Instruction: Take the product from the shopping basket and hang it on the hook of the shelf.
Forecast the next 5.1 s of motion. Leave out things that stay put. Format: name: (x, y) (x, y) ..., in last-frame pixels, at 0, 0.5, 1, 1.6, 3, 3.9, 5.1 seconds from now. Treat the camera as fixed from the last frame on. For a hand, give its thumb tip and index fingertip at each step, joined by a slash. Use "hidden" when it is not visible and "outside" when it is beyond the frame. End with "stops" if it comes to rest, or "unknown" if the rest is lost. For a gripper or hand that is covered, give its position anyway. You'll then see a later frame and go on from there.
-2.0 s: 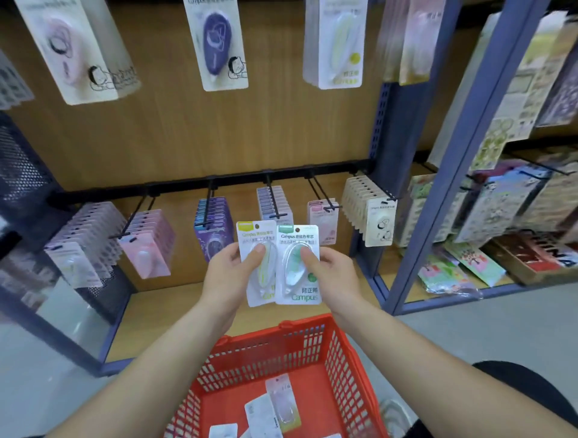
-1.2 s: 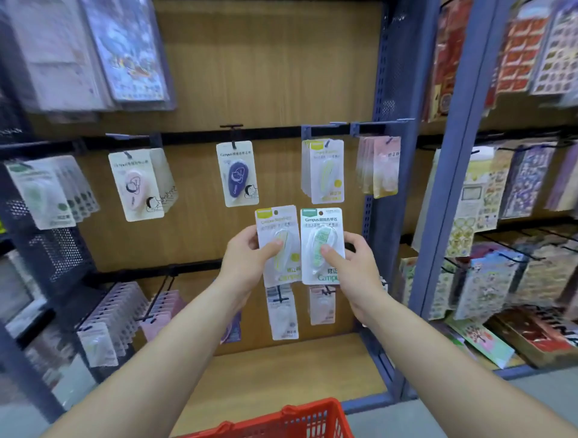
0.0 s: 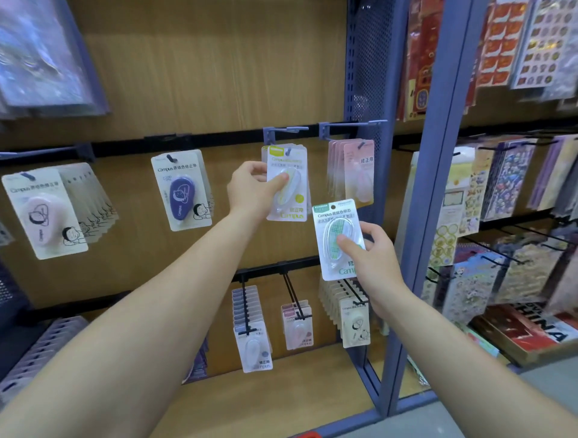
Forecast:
green-label white correction tape pack: (339, 239) (343, 246) (206, 266) outside outside hidden hidden
left hand: (285, 172)/(271, 169) (283, 206)/(266, 196) (134, 312)/(133, 296) outside outside outside outside
right hand: (341, 234)/(349, 223) (344, 243)/(353, 232) (206, 262)/(216, 253) outside outside/(167, 435) outside outside

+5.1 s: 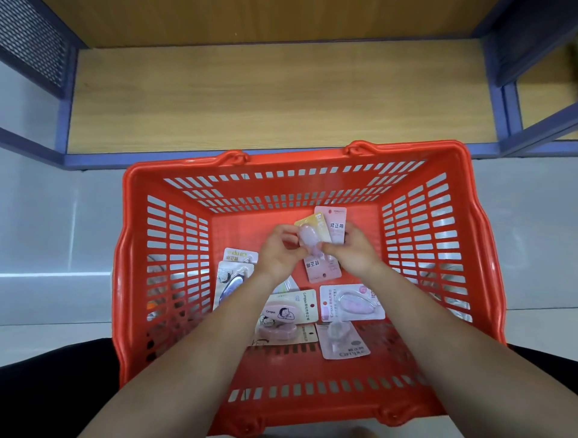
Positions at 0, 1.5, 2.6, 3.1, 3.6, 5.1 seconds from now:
pink-and-yellow correction tape pack: (317, 247) (372, 256) (328, 258) (320, 252) (324, 246) (267, 259)
pink-and-yellow correction tape pack: (332, 228) (381, 221) (327, 214) (314, 213) (326, 206) (245, 250)
pink-label white correction tape pack: (352, 303) (352, 303) (287, 247) (282, 241) (285, 229) (235, 244)
green-label white correction tape pack: (341, 340) (341, 340) (341, 340) (341, 340) (341, 340) (325, 266)
left hand: (311, 249)/(300, 232) (329, 299)/(328, 283) (288, 219)/(287, 225) (283, 210)/(278, 224) (294, 234)/(289, 220) (271, 256)/(253, 237)
right hand: (315, 249)/(321, 229) (363, 247)/(373, 225) (322, 255)/(326, 226) (315, 252)/(313, 224) (315, 238)/(330, 213) (327, 252)/(332, 248)

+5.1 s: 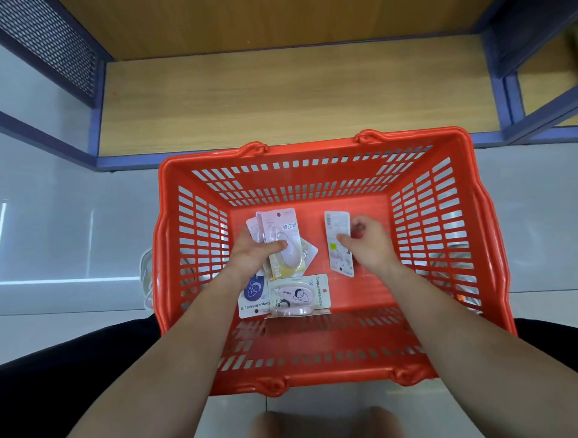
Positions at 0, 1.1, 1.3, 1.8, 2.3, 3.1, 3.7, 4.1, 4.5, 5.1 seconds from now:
pink-and-yellow correction tape pack: (284, 243) (283, 243) (285, 231) (322, 198) (289, 124) hidden hidden hidden hidden hidden
pink-and-yellow correction tape pack: (264, 237) (262, 227) (259, 218) (205, 173) hidden hidden hidden hidden hidden hidden
green-label white correction tape pack: (339, 243) (322, 248) (345, 249) outside hidden hidden hidden hidden hidden hidden
left hand: (287, 243)/(270, 226) (285, 242)/(274, 226) (287, 236)/(274, 210) (342, 226)/(284, 122) unknown
right hand: (339, 239)/(344, 235) (317, 251)/(314, 229) (343, 252)/(337, 223) (491, 121)/outside (459, 98)/outside unknown

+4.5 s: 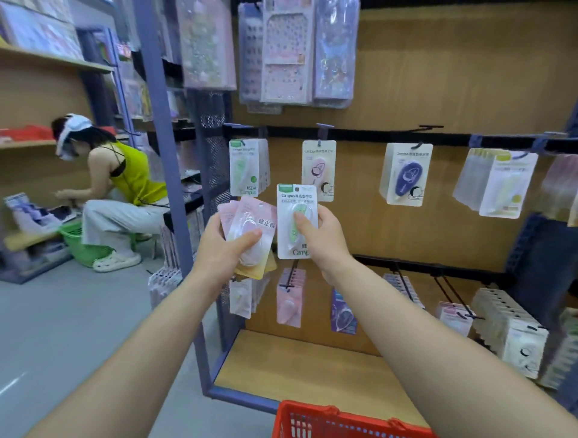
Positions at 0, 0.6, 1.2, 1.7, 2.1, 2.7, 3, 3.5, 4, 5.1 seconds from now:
pink-and-yellow correction tape pack: (252, 236) (205, 202) (223, 224) (302, 315) (406, 336) (522, 311) outside outside outside outside
pink-and-yellow correction tape pack: (229, 221) (182, 188) (202, 211) (278, 306) (377, 342) (480, 318) (512, 259) (522, 233) (522, 232) (542, 233)
green-label white correction tape pack: (297, 221) (245, 164) (242, 167) (242, 167) (242, 167) hidden hidden hidden hidden hidden
left hand: (258, 231)/(244, 213) (212, 200)/(198, 187) (228, 222)/(217, 208) (292, 312)/(291, 296) (386, 339)/(375, 316) (475, 308)/(482, 294) (514, 250)/(498, 228) (529, 229)/(498, 208) (529, 229)/(498, 207) (549, 233)/(509, 217)
right hand: (296, 213)/(296, 208) (247, 163)/(255, 150) (249, 211)/(249, 209) (305, 325)/(311, 316) (401, 344)/(408, 339) (510, 316)/(514, 309) outside outside outside (527, 250)/(544, 237)

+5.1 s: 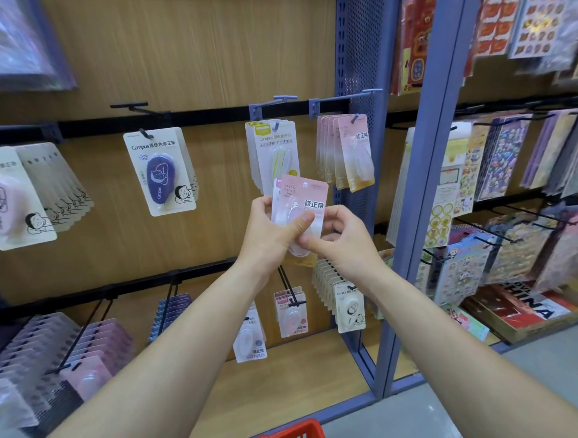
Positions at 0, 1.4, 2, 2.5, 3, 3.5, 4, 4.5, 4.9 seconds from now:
pink-and-yellow correction tape pack: (299, 218) (353, 159) hidden hidden hidden hidden hidden hidden hidden
pink-label white correction tape pack: hidden (270, 294) (297, 341) (297, 333) (294, 321) (293, 320) hidden hidden hidden
left hand: (310, 213)/(281, 200) (267, 295)/(259, 289) (228, 391)/(226, 374) (235, 382)/(235, 364) (238, 386)/(237, 369) outside outside outside outside
right hand: (297, 238)/(312, 216) (273, 300)/(275, 284) (302, 343)/(305, 330) (302, 333)/(303, 319) (300, 326)/(302, 310) outside/(286, 437) outside outside outside

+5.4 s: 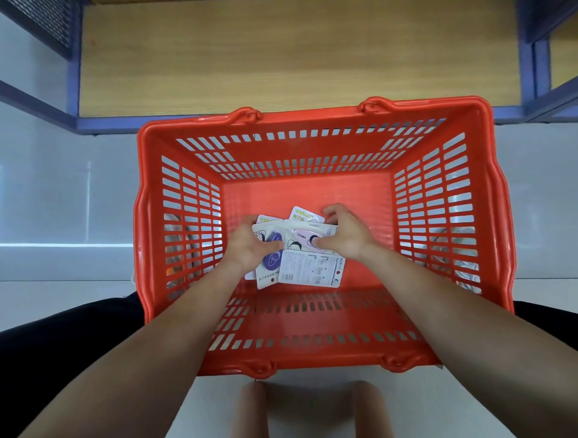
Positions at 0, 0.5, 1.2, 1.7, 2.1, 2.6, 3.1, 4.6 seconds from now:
purple cartoon correction tape pack: (270, 254) (266, 238) (269, 206) (291, 231) (280, 256) (260, 228) (266, 219) hidden
pink cartoon correction tape pack: (310, 238) (316, 227) (290, 214) (302, 206) (302, 231) (280, 232) (287, 222) (273, 206)
pink cartoon correction tape pack: (312, 268) (312, 268) (312, 268) (312, 268) (312, 268) (315, 270) (319, 236) (476, 148)
white correction tape pack with yellow lettering: (267, 221) (264, 208) (261, 185) hidden hidden hidden (265, 197) hidden
left hand: (282, 245)/(261, 221) (276, 226)/(260, 215) (291, 202)/(272, 194) (301, 223)/(282, 202) (306, 251)/(299, 223) (286, 248)/(276, 230) (293, 240)/(279, 218) (305, 197)/(275, 141)
right hand: (314, 243)/(322, 214) (319, 232)/(329, 220) (292, 217)/(303, 199) (308, 213)/(321, 188) (304, 227)/(314, 196) (334, 268)/(333, 251) (326, 212)/(316, 208) (420, 86)/(407, 120)

